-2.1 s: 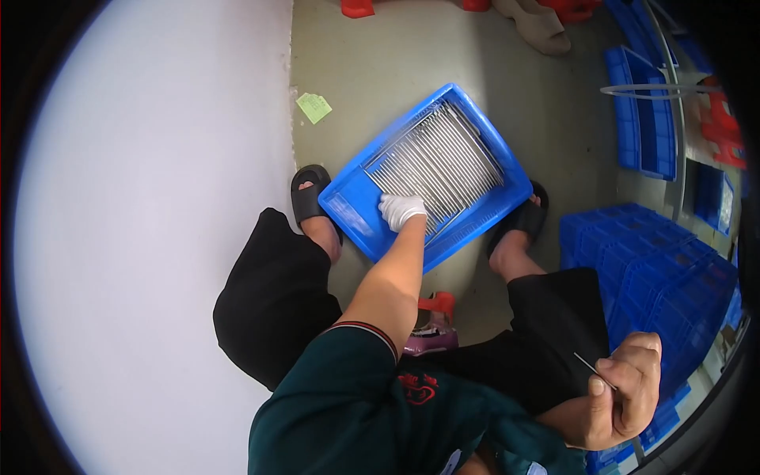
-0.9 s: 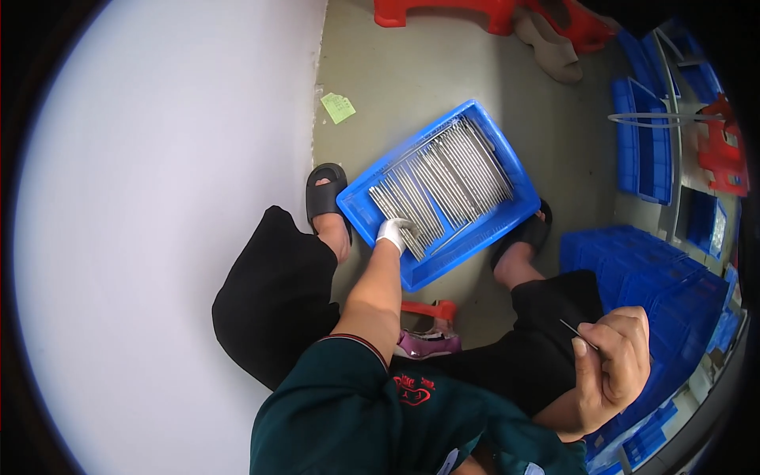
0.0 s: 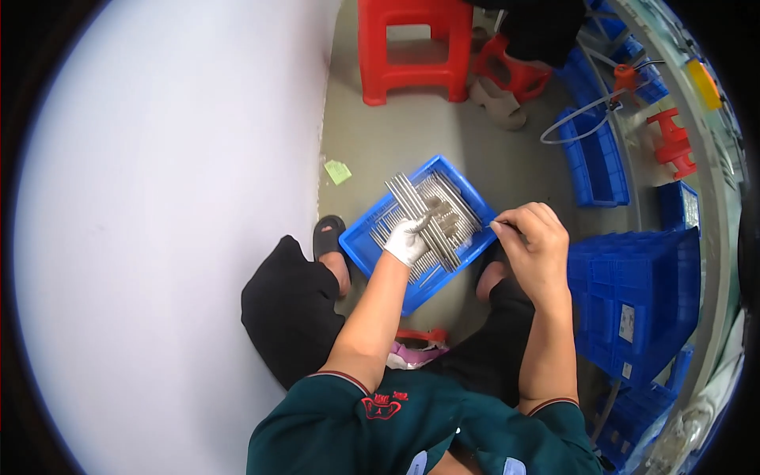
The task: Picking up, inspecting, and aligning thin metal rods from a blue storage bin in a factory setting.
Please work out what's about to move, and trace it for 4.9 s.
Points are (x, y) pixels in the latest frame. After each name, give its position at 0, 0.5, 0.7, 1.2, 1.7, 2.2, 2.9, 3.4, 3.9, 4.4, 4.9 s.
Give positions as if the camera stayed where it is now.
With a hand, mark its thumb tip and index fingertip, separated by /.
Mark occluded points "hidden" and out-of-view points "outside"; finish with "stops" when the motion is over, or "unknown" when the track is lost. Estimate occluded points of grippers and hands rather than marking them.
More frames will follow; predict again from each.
bundle of thin metal rods: (424, 221) (411, 209) (403, 196) (432, 247) (444, 270) (445, 277) (441, 274) (442, 267) (443, 267) (439, 260) (438, 258)
thin metal pin: (492, 226) (495, 193) (491, 185) (450, 147) hidden hidden hidden hidden hidden hidden hidden
left hand: (423, 215)/(435, 199) (402, 182)/(413, 165) (395, 169)/(408, 153) (437, 234)/(461, 229) (452, 257)/(477, 256) (455, 267)/(478, 264) (453, 264)/(475, 261) (451, 256)/(475, 252) (453, 258)/(475, 252) (450, 251)/(473, 246) (449, 248)/(468, 243)
right hand: (501, 224)/(506, 223) (502, 195)/(503, 191) (499, 183)/(496, 184) (459, 147)/(455, 142) (432, 180)/(428, 180) (435, 188)/(431, 184) (442, 180)/(439, 177) (446, 176)/(443, 172) stops

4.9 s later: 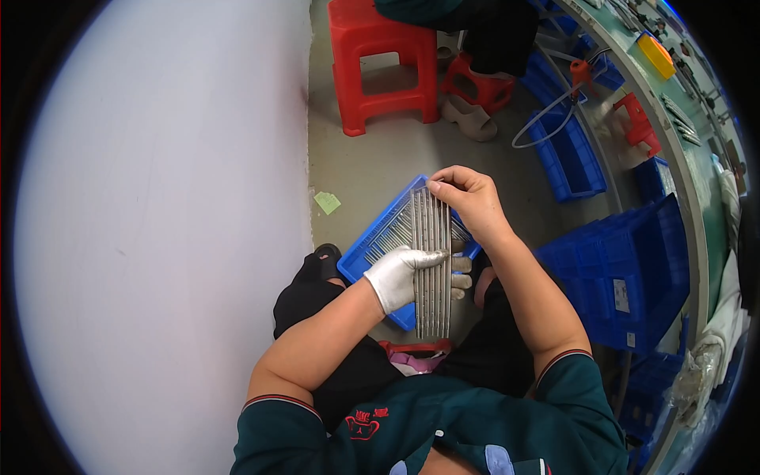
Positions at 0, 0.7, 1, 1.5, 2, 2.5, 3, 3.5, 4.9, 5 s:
bundle of thin metal rods: (432, 261) (431, 261) (431, 261) (429, 259) (427, 257) (411, 245) stops
thin metal pin: hidden hidden hidden hidden hidden (429, 193) (415, 200) (423, 189) (414, 194) (412, 193)
left hand: (441, 251)/(457, 246) (442, 251)/(456, 247) (442, 253)/(454, 247) (440, 251)/(452, 240) (440, 253)/(450, 238) (427, 242)/(432, 225) (429, 241)/(431, 226) (430, 239)/(431, 223) (425, 235)/(429, 224) (424, 236)/(428, 223)
right hand: (430, 185)/(428, 183) (431, 183)/(430, 183) (432, 180)/(430, 180) (434, 178)/(431, 178) (436, 172)/(432, 171) (431, 193)/(433, 188) (427, 200)/(429, 200) (428, 193)/(431, 190) (425, 195)/(425, 190) (423, 196)/(423, 191)

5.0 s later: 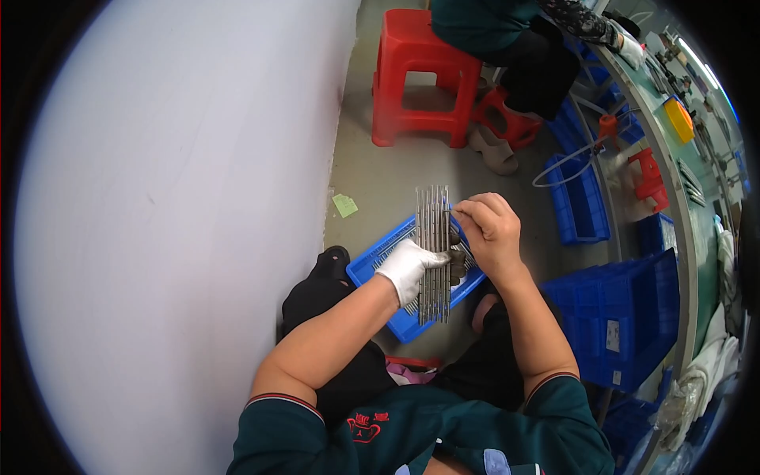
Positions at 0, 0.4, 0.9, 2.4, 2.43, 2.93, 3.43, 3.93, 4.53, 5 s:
bundle of thin metal rods: (433, 254) (436, 254) (436, 255) (440, 257) (440, 257) (439, 259) (440, 259) stops
right hand: (460, 215)/(462, 210) (456, 214)/(458, 210) (457, 213)/(459, 210) (456, 215)/(460, 212) (456, 215)/(459, 213) (456, 216)/(459, 214) (450, 222)/(450, 221) (452, 218)/(455, 214) stops

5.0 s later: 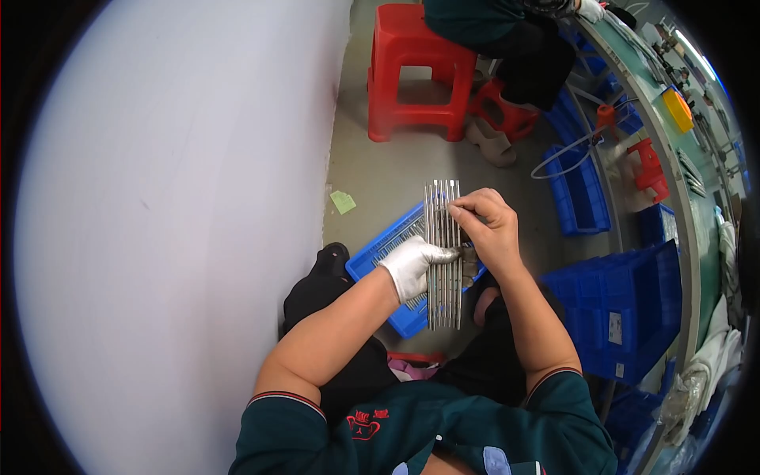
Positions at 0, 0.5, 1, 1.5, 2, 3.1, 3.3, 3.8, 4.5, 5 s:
thin metal pin: (450, 205) (440, 210) (441, 208) (441, 209) (440, 209) (438, 210) (433, 212) (438, 218) (431, 221) (437, 224)
right hand: (456, 211)/(456, 207) (452, 215)/(451, 208) (452, 213)/(454, 207) (450, 212)/(452, 208) (448, 213)/(451, 208) (448, 214)/(450, 209) (444, 215)/(446, 210) (449, 221)/(449, 214) (444, 224)/(444, 220) (446, 228)/(447, 221)

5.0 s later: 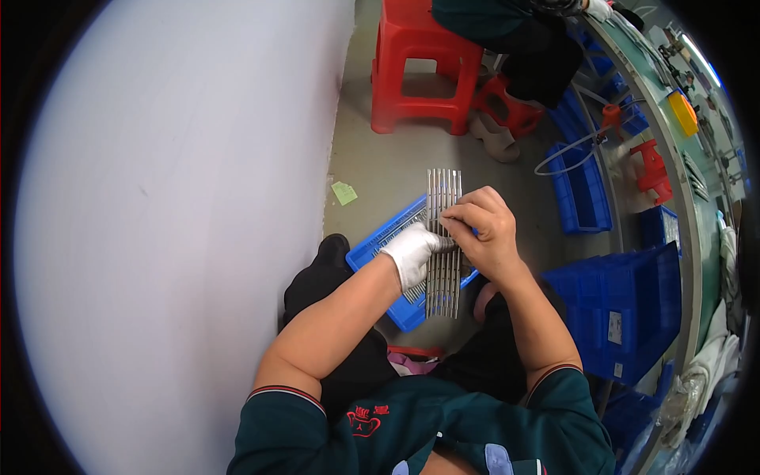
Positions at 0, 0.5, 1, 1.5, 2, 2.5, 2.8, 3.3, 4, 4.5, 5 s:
thin metal pin: (441, 216) (434, 220) (446, 212) (434, 218) (445, 207) (455, 202) (447, 208) (445, 210) (451, 208) (444, 214) (455, 204)
right hand: (450, 221)/(451, 214) (445, 224)/(447, 220) (455, 217)/(457, 212) (446, 221)/(447, 219) (456, 210)/(457, 205) (463, 207)/(465, 202) (458, 210)/(460, 206) (456, 214)/(459, 209) (459, 213)/(463, 211) (454, 218)/(456, 216) (461, 210)/(464, 207)

